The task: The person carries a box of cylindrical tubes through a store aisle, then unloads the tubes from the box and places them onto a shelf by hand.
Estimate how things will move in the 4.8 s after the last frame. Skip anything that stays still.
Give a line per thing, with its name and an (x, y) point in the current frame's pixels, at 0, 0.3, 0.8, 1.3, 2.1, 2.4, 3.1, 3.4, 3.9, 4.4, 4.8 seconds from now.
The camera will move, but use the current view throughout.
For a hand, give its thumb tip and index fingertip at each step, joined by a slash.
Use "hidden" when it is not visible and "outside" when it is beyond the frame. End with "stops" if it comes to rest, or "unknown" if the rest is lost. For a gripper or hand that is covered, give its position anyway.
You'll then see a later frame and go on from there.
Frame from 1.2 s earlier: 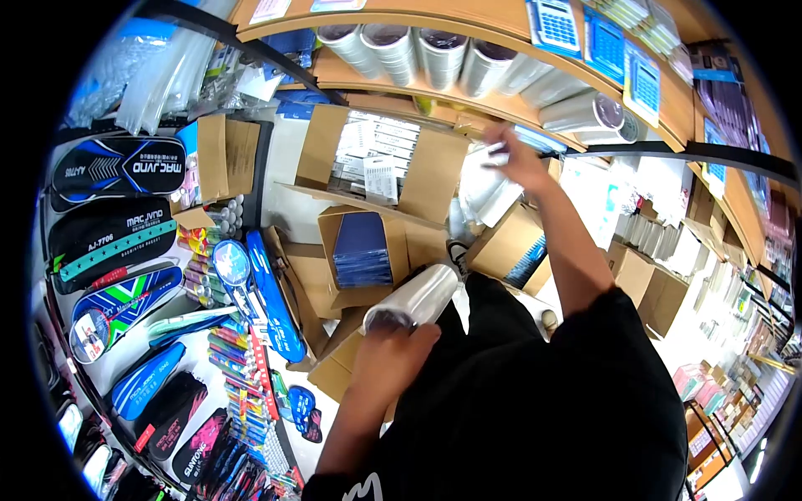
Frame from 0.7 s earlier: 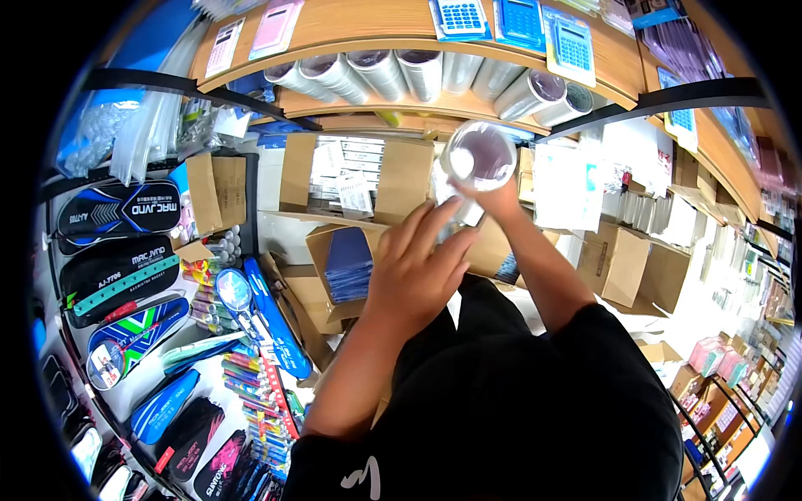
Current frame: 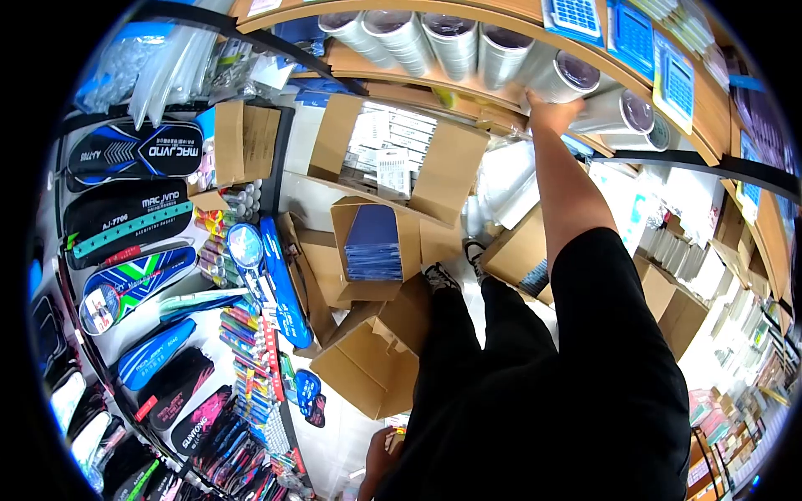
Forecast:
left hand: (401, 443)/(391, 430) (400, 447)/(391, 436) (398, 435)/(389, 425) (405, 441)/(393, 431) (385, 416)/(380, 405) (369, 395)/(367, 384) (344, 366)/(349, 359) (339, 371)/(340, 362) (342, 377)/(341, 363) (353, 380)/(351, 366) (362, 373)/(361, 359)
right hand: (526, 90)/(570, 93) (526, 90)/(572, 96) (542, 108)/(586, 115) (551, 161)/(572, 155) unknown

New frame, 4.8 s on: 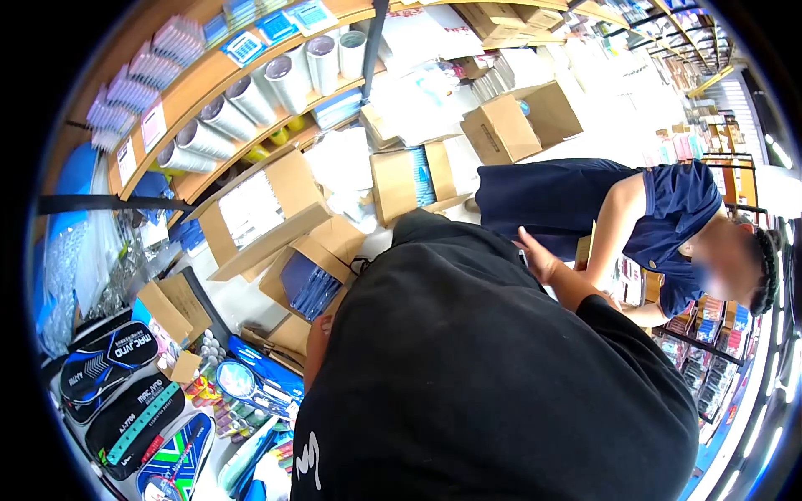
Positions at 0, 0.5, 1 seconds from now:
left hand: (337, 325)/(331, 321) (349, 310)/(343, 307) (374, 288)/(367, 286)
right hand: (514, 234)/(494, 248) (537, 223)/(519, 247) (537, 207)/(527, 224)

